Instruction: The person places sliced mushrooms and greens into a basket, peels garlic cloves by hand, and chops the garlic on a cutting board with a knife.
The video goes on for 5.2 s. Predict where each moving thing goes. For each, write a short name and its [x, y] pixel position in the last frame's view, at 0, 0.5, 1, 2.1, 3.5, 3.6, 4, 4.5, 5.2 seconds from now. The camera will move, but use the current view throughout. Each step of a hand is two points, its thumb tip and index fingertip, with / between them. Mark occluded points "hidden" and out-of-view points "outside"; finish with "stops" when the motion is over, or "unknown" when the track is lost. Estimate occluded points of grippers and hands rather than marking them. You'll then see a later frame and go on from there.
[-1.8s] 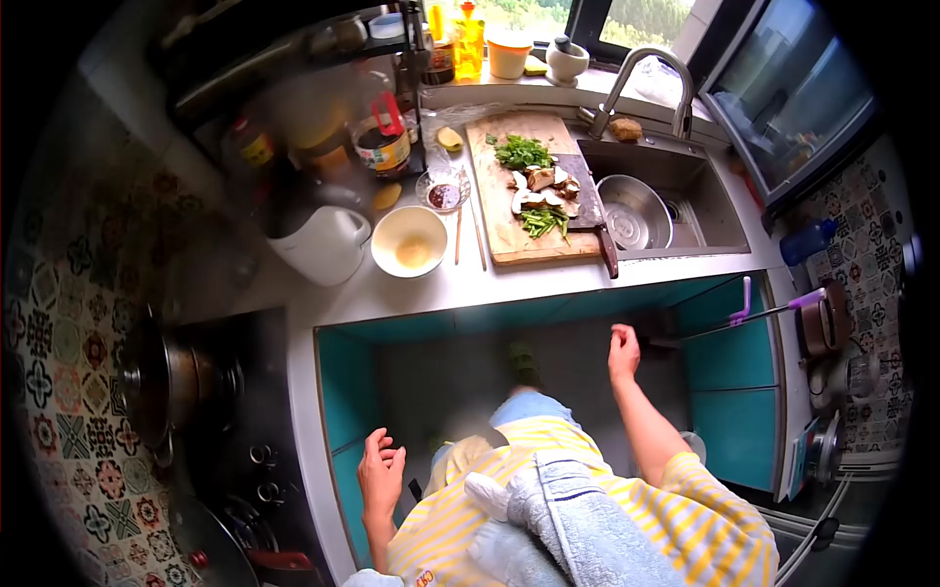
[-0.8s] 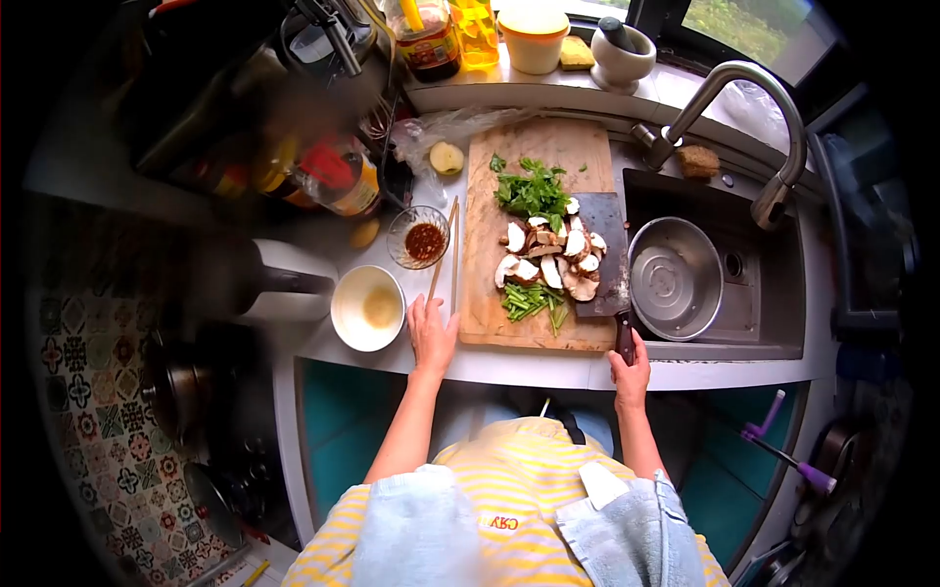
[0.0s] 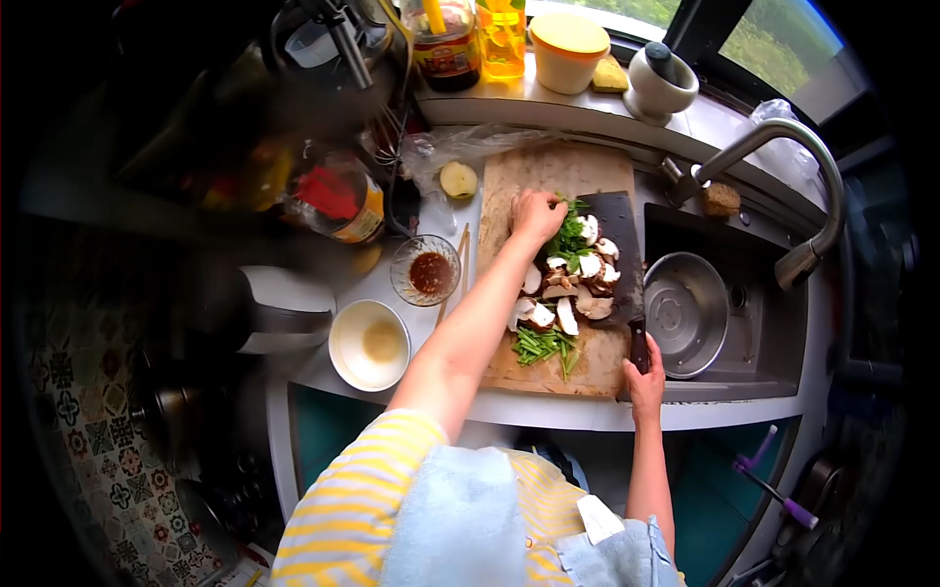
cleaver with dark wooden handle: [623, 279] [606, 291] [612, 293] [603, 298] [603, 298] [603, 298] [603, 298] [603, 298] [615, 283]
peeled potato half: [457, 181] [457, 181] [457, 181] [585, 314] [565, 219] [537, 192] [532, 146] stops
chopped leafy greens: [568, 235] [565, 248] [567, 249] [553, 249] stops
left hand: [562, 206]/[552, 198] [564, 253]/[561, 245] [561, 251]/[564, 242] [572, 373]/[580, 247] [593, 228]/[547, 193] [567, 203]/[524, 169] [544, 159]/[519, 121] [509, 232]/[506, 224] [562, 375]/[545, 321]
right hand: [626, 363]/[642, 335] [624, 375]/[638, 345] [626, 369]/[642, 349] [603, 380]/[646, 282] [699, 394]/[691, 381] [696, 405]/[688, 393] [664, 444]/[660, 436] [647, 418]/[652, 404] [637, 359]/[650, 334]

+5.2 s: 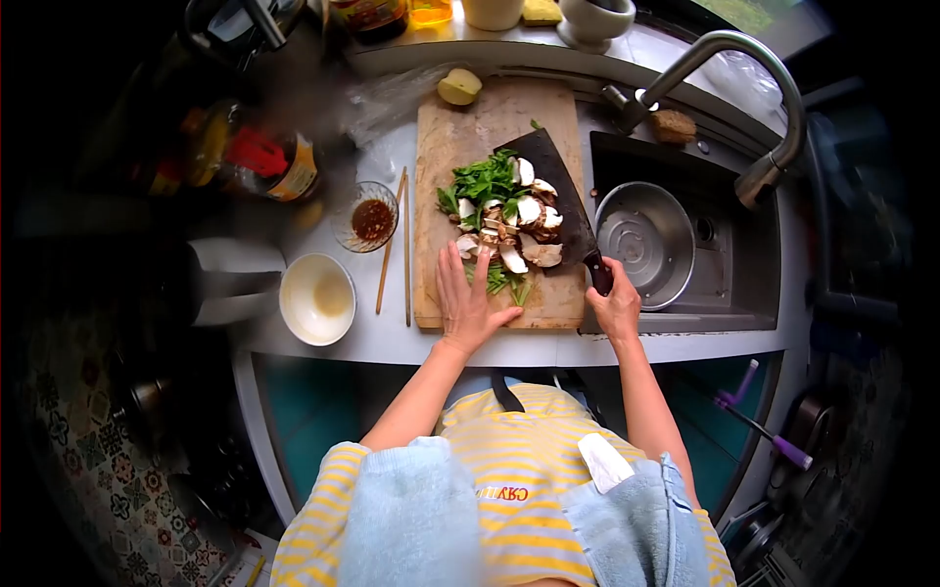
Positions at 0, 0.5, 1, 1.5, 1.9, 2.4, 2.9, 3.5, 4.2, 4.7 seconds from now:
cleaver with dark wooden handle: [562, 210] [561, 228] [545, 244] stops
purple-handled mop: [756, 427] [756, 427] [756, 427] [756, 427] [756, 427] [758, 439] [759, 488] [726, 509] hidden hidden
left hand: [515, 309]/[485, 250] [514, 262]/[499, 214] [512, 255]/[502, 207] [473, 218]/[470, 206] [514, 199]/[509, 174] [727, 294]/[720, 286] [741, 318]/[741, 313] [784, 367]/[785, 365] [785, 353]/[789, 352] [754, 385]/[756, 381]
right hand: [594, 287]/[604, 259] [585, 308]/[593, 279] [544, 316]/[567, 288] [644, 357]/[645, 349] [716, 433]/[730, 432] [743, 418]/[743, 414] [739, 477]/[742, 477] [715, 492]/[717, 491] [817, 379]/[819, 375] [822, 269]/[826, 255]

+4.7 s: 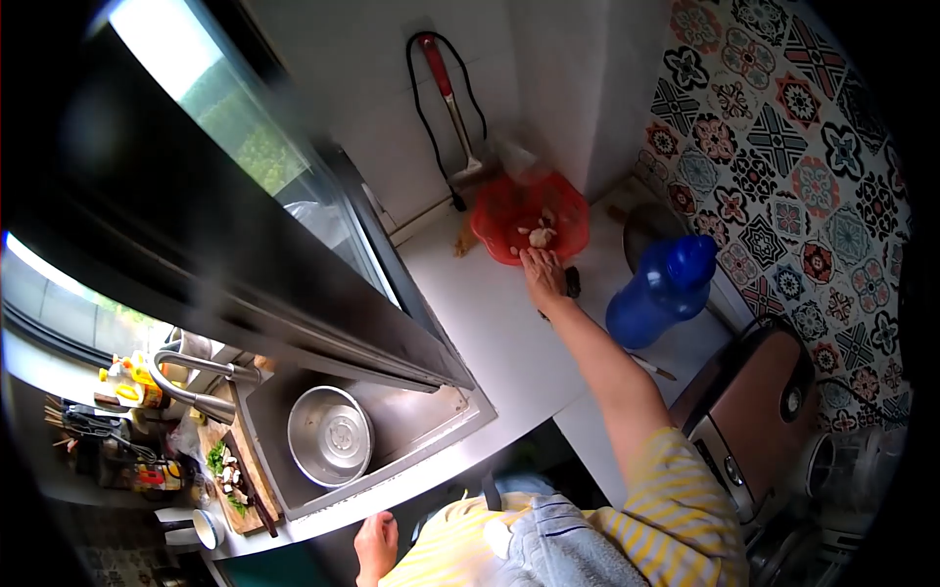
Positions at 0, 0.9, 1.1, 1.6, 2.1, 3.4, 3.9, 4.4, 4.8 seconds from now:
red plastic basket: [530, 217] [538, 217] [538, 208] [572, 202] outside [224, 498] [170, 462] [179, 470] [161, 449]
left hand: [393, 525]/[389, 522] [408, 514]/[406, 508] [403, 520]/[401, 514] [406, 511]/[403, 508] [366, 500]/[363, 491] [241, 542]/[245, 534] [198, 490]/[196, 485] [227, 415]/[229, 412] [214, 456]/[216, 453]
right hand: [533, 267]/[522, 247] [571, 233]/[568, 215] [584, 238]/[577, 218] [628, 261]/[630, 224] outside [287, 486]/[292, 464] [228, 446]/[235, 439] [252, 483]/[259, 478] [223, 436]/[231, 426]

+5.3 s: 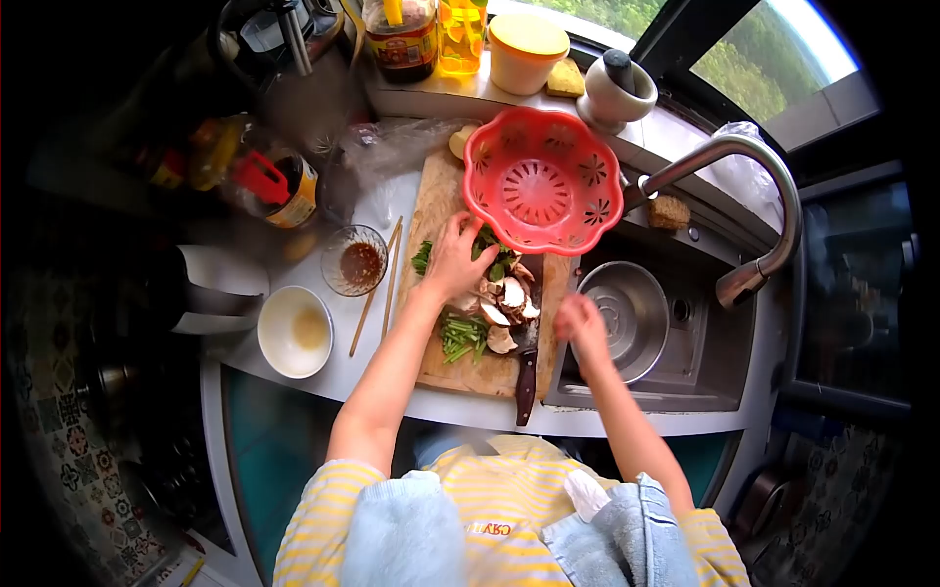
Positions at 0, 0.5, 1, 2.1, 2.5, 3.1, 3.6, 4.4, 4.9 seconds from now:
cleaver with dark wooden handle: [526, 316] [531, 319] [519, 318] [461, 326] [462, 308] [596, 219] [602, 227] [586, 367] [540, 359]
chopped leafy greens: [473, 247] [487, 260] [472, 267] [422, 274] [416, 244] [525, 157] [514, 183] stops
sliced mushrooms: [501, 301] [501, 301] [504, 308] [454, 318] [458, 304] [560, 190] [524, 217] stops
chopped green stems: [463, 336] [463, 336] hidden [434, 378] [431, 381] [533, 235] [444, 353] stops
left hand: [496, 250]/[483, 220] [509, 303]/[494, 256] [504, 318]/[492, 280] [456, 322]/[437, 295] [467, 315]/[450, 280] [539, 172]/[521, 158] [601, 186]/[599, 160] [448, 281]/[440, 257] [380, 357]/[381, 339]
right hand: [563, 303]/[563, 296] [529, 374]/[545, 347] [506, 389]/[519, 360] [472, 408]/[478, 371] [485, 418]/[486, 369] [597, 277]/[605, 250] [610, 308]/[618, 279] [611, 432]/[615, 424] [563, 412]/[567, 409]

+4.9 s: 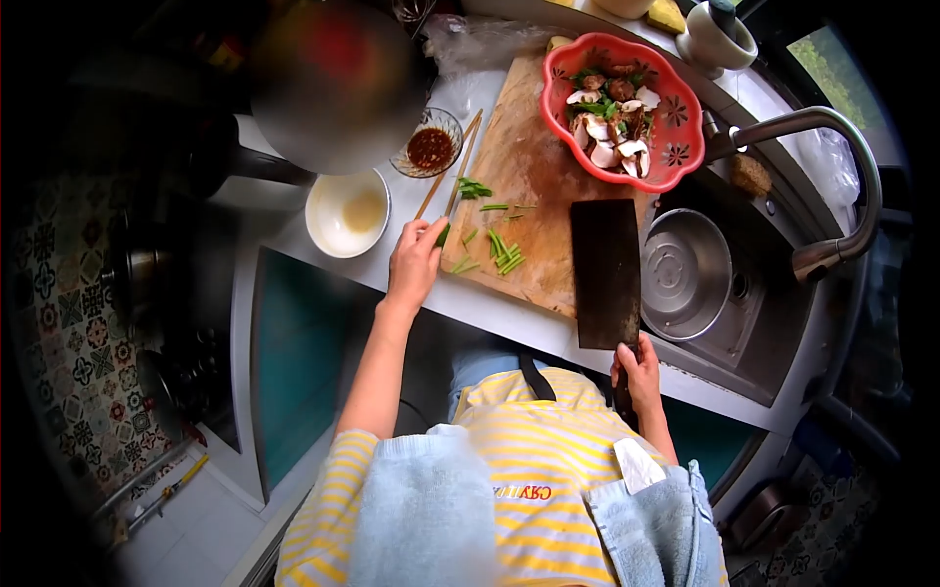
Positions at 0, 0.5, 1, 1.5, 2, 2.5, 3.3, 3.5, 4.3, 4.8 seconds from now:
cleaver with dark wooden handle: [607, 282] [594, 270] [576, 265] [571, 265] [514, 266] [716, 194] [726, 222] [723, 247] [614, 283] [614, 283]
chopped green stems: [504, 252] [504, 252] [504, 252] [504, 252] [492, 242] [699, 110] [640, 123] [631, 125] stops
left hand: [436, 246]/[441, 227] [418, 271]/[409, 260] [481, 236]/[489, 225] [506, 226]/[510, 213] [510, 233]/[491, 205] [718, 118]/[713, 90] [671, 100]/[669, 88] [633, 77]/[633, 67] [638, 247]/[652, 234] [773, 409]/[780, 404]
right hand: [619, 346]/[623, 344] [604, 332]/[612, 331] [590, 327]/[596, 326] [584, 328]/[590, 329] [528, 331]/[536, 323] [679, 294]/[692, 291] [711, 311]/[715, 310] [703, 352]/[716, 334] [673, 341]/[680, 329] [800, 430]/[800, 428]

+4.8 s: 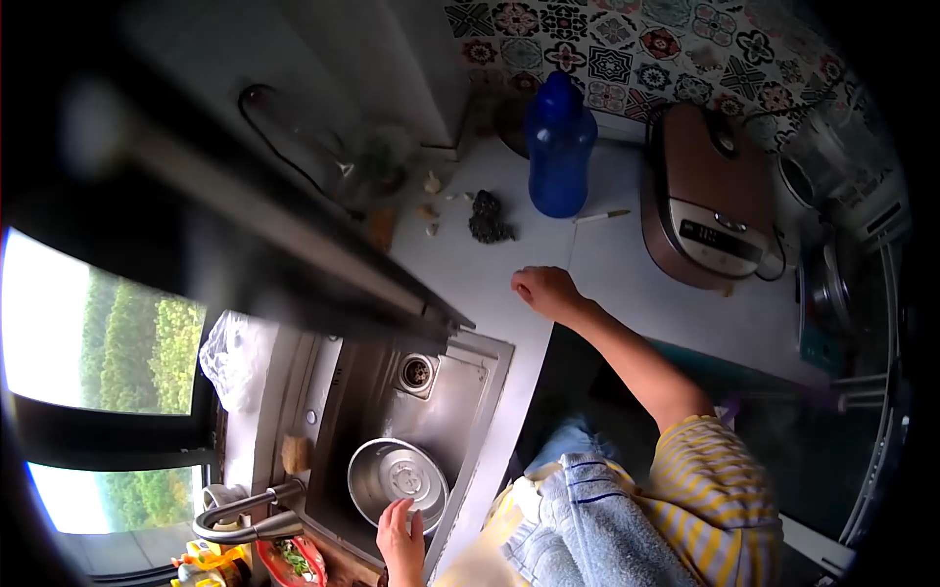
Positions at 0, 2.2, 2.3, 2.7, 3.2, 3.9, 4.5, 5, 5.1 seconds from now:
garlic bulb: [432, 183] [432, 183] [432, 183] [432, 183] [425, 188] [454, 497] outside outside outside
loose garlic cloves: [430, 220] [439, 163] hidden hidden hidden hidden outside outside outside
right hand: [522, 287]/[519, 289] [428, 170]/[436, 169] [424, 173]/[431, 170] [431, 172]/[436, 171] [420, 181]/[424, 178] [460, 466]/[462, 465] [371, 571]/[370, 569] outside outside

